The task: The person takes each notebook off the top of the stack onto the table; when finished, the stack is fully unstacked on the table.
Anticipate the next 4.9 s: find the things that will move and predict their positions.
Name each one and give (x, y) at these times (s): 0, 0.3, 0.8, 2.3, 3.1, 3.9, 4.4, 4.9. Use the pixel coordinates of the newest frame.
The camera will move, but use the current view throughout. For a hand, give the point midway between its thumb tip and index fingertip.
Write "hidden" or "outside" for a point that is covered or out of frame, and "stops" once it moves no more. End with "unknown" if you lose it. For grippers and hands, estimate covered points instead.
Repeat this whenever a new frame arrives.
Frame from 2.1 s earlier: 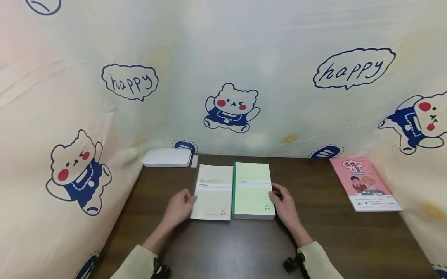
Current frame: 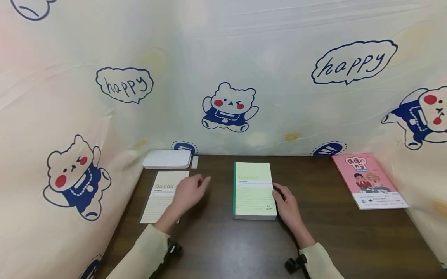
green Gambit notebook: (254, 188) (254, 188) (245, 191) (209, 189) stops
green Gambit notebook: hidden hidden (261, 190) (261, 190) (267, 188) (292, 190) stops
left hand: (199, 185) (226, 189) (219, 192) (204, 191) (228, 190) stops
right hand: (267, 187) (267, 186) (267, 186) (263, 188) (277, 189) (302, 191) (287, 189) (270, 190)

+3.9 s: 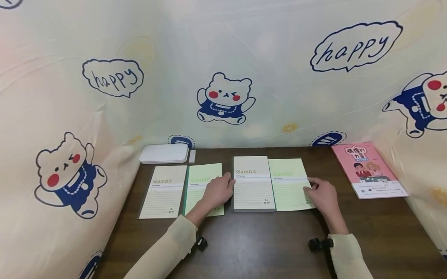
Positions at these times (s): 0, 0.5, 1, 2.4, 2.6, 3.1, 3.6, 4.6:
beige Gambit notebook: (253, 182) (253, 182) (257, 182) (329, 182) stops
beige Gambit notebook: hidden hidden (248, 183) (248, 183) (248, 183) (248, 183) (248, 183) (209, 211)
left hand: (226, 184) (226, 184) (227, 185) (227, 185) (227, 186) (227, 186) (225, 186) (189, 210)
right hand: (301, 184) (286, 181) (268, 184) (344, 189) (344, 190) (327, 178) (264, 181) (264, 184)

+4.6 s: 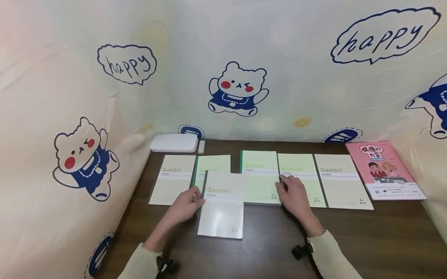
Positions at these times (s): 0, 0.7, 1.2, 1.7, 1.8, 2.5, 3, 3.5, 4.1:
beige Gambit notebook: (222, 204) (171, 240) (162, 243) (161, 234) stops
green Gambit notebook: (260, 177) (260, 177) (260, 177) (260, 177) (260, 177) (260, 177) (260, 177) (255, 178) (236, 209)
left hand: (197, 200) (147, 241) (135, 245) (137, 237) (145, 226) (232, 183) (235, 183) (231, 185) (207, 215)

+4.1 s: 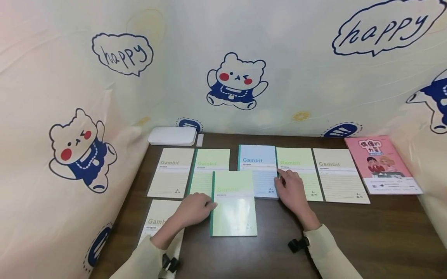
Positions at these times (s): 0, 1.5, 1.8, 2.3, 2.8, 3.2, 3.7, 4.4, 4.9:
green Gambit notebook: (233, 203) (208, 241) stops
blue Gambit notebook: (258, 168) (258, 168) (258, 168) (261, 174) (267, 191) (269, 223) (259, 241) stops
left hand: (205, 209) (200, 206) (221, 181) (230, 177) stops
right hand: (270, 174) (267, 176) (267, 176) (272, 177) (278, 192) (281, 224) (272, 242) (270, 189) (268, 184)

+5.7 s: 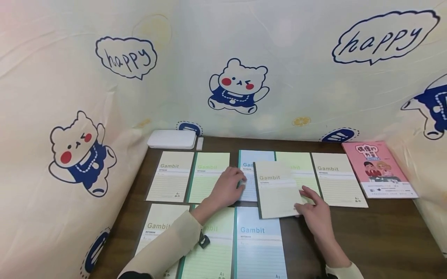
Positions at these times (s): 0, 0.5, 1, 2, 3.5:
beige Gambit notebook: (278, 189) (309, 233) (310, 243) stops
blue Gambit notebook: (249, 172) (249, 172) (249, 172) (259, 177) hidden
right hand: (294, 196) (328, 241) (323, 254) (264, 185) unknown

